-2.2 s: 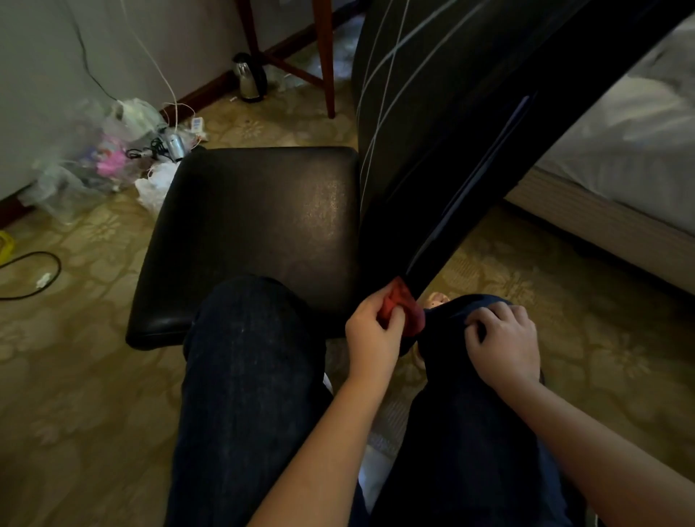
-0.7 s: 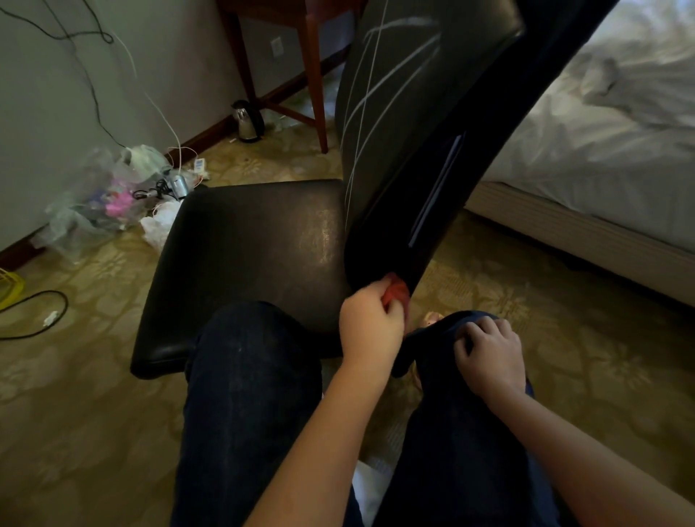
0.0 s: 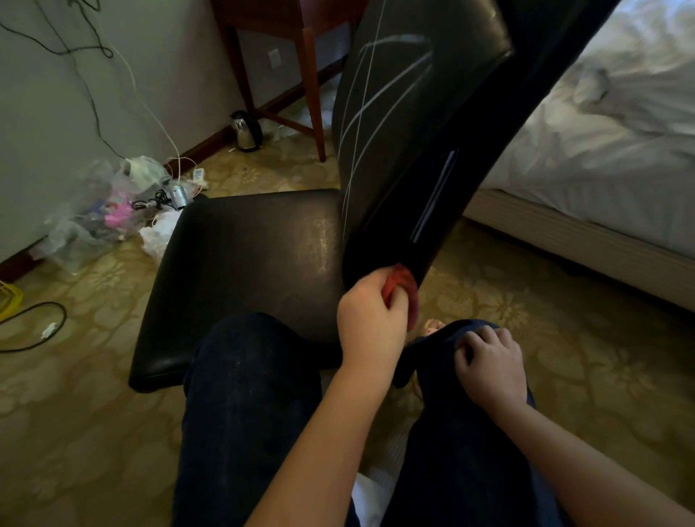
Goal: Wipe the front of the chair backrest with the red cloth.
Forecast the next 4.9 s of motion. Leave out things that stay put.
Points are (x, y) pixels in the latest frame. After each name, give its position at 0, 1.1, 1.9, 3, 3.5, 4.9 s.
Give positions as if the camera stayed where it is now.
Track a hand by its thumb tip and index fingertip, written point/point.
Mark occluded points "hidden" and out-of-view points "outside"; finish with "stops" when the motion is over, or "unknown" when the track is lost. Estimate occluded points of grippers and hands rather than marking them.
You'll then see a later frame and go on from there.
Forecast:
red cloth: (402, 291) (394, 327) (416, 236) (452, 191) (432, 233) (360, 276)
left hand: (396, 284)/(400, 265) (389, 324)/(390, 300) (413, 235)/(412, 209) (464, 212)/(437, 177) (428, 224)/(422, 201) (356, 269)/(358, 266)

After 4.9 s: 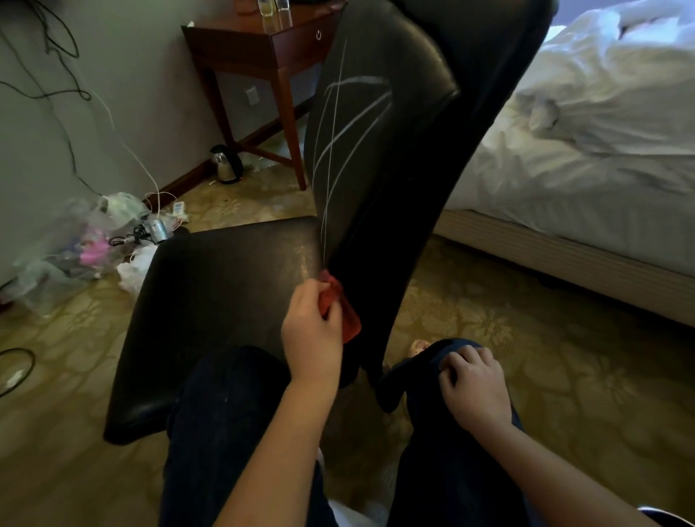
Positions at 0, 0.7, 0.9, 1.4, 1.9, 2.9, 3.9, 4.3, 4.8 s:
red cloth: (339, 305) (344, 284) (317, 349) (367, 359) (370, 391) (371, 386) (378, 389) (379, 393) (380, 405)
left hand: (334, 298)/(336, 295) (340, 277)/(332, 276) (316, 341)/(314, 342) (366, 360)/(360, 341) (362, 379)/(361, 373) (363, 376)/(364, 367) (363, 370)/(373, 381) (362, 372)/(367, 381) (363, 394)/(366, 393)

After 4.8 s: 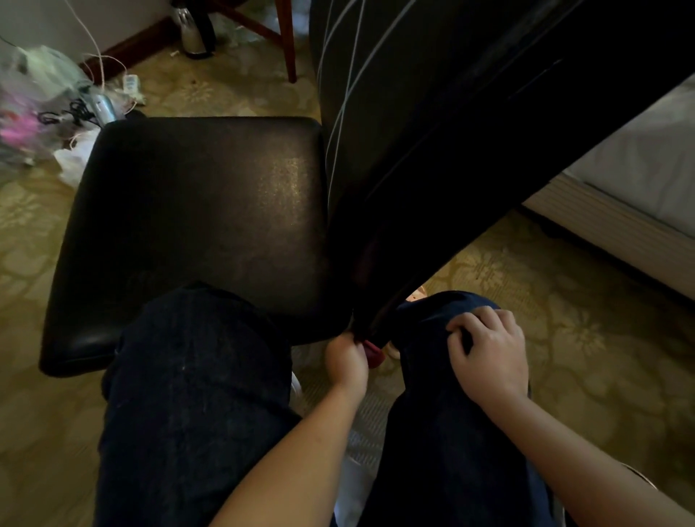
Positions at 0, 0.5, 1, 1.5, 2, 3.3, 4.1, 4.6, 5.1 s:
red cloth: (372, 354) (371, 337) (413, 296) (460, 250) (409, 191) (372, 225) (344, 270) (339, 276) (341, 285)
left hand: (356, 343)/(357, 339) (366, 316)/(368, 313) (389, 280)/(387, 253) (433, 243)/(439, 204) (382, 173)/(380, 113) (373, 210)/(367, 204) (337, 253)/(342, 251) (332, 269)/(332, 250) (330, 272)/(325, 266)

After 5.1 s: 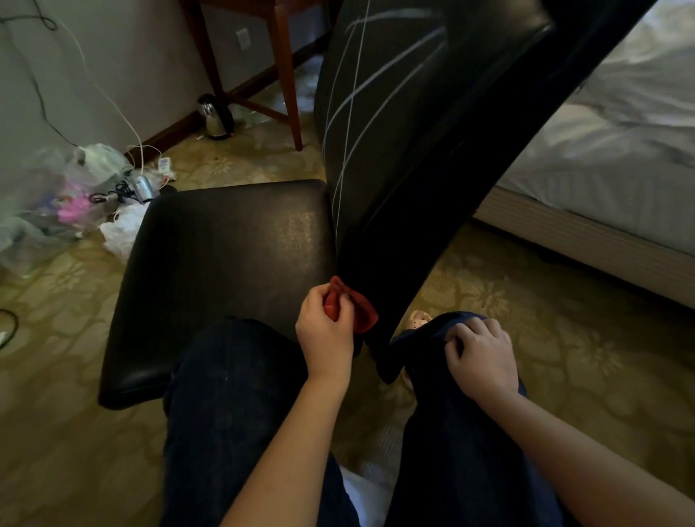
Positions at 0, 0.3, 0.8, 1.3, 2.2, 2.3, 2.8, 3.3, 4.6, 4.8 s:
red cloth: (351, 305) (369, 335) (348, 308) (388, 218) (391, 216) (393, 216) (456, 153) (490, 118) (364, 262) (314, 251)
black leather office chair: (364, 212) (364, 212) (364, 212) (364, 212) (364, 212) (364, 212) (364, 212) (364, 212) (373, 197) (348, 202)
left hand: (341, 295)/(337, 291) (362, 323)/(363, 324) (342, 300)/(339, 297) (392, 212)/(391, 188) (396, 207)/(390, 190) (394, 201)/(389, 190) (457, 147)/(455, 124) (475, 117)/(467, 108) (355, 242)/(359, 231) (305, 232)/(305, 222)
right hand: (453, 340)/(450, 342) (448, 342)/(448, 344) (455, 340)/(455, 342) (453, 341)/(452, 343) (454, 341)/(453, 344) (454, 340)/(453, 345) (455, 340)/(454, 342) (454, 339)/(452, 338) (434, 214)/(441, 198) (458, 183)/(459, 172)

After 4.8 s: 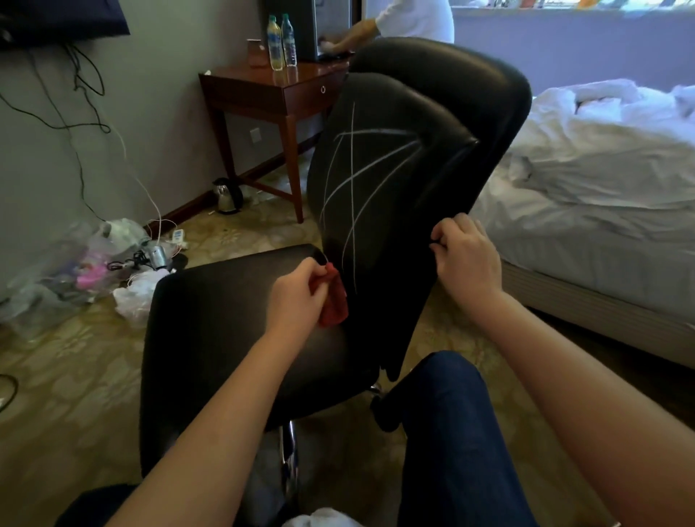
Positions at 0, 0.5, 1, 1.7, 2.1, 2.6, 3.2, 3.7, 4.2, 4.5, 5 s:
red cloth: (332, 297) (298, 179) (229, 85) (213, 79) (215, 86) (202, 87) (252, 78) (259, 77) (232, 71) (277, 83) (267, 83)
black leather office chair: (356, 261) (310, 198) (233, 129) (217, 137) (219, 130) (213, 137) (211, 132) (214, 148) stops
left hand: (325, 283)/(326, 275) (288, 171)/(293, 165) (230, 68)/(231, 67) (211, 56)/(207, 53) (210, 64)/(206, 67) (197, 62)/(192, 67) (205, 54)/(208, 50) (169, 58)/(152, 42) stops
right hand: (437, 246)/(436, 239) (409, 150)/(411, 146) (291, 52)/(291, 33) (253, 39)/(264, 35) (249, 52)/(262, 44) (236, 51)/(242, 39) (251, 72)/(251, 51) (255, 86)/(256, 80) (227, 75)/(235, 61) (274, 80)/(280, 71) (270, 78)/(267, 70)

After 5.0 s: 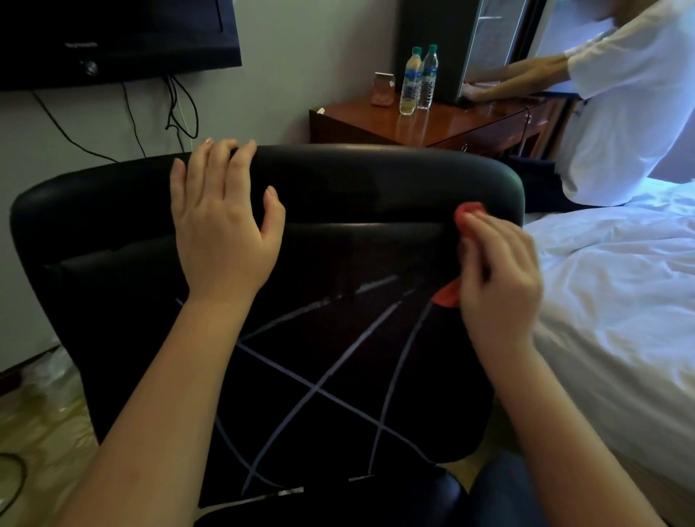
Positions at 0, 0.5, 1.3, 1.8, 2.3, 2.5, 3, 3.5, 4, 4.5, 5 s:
red cloth: (465, 244) (411, 178) (399, 171) (395, 224) (409, 231) (339, 231) (345, 245) (376, 234) (461, 244) (465, 237) (441, 148)
left hand: (263, 183)/(240, 142) (263, 184)/(241, 143) (255, 184)/(235, 141) (258, 185)/(238, 142) (255, 186)/(235, 143) (256, 187)/(235, 142) (255, 186)/(235, 142) (255, 186)/(234, 142) (253, 185)/(233, 142) (247, 188)/(232, 142) (269, 187)/(258, 139)
right hand: (478, 237)/(473, 216) (362, 171)/(356, 146) (377, 192)/(367, 162) (363, 235)/(356, 208) (396, 241)/(402, 208) (328, 259)/(325, 219) (318, 273)/(313, 229) (354, 259)/(366, 214) (460, 248)/(469, 217) (458, 249)/(477, 213) (443, 198)/(435, 148)

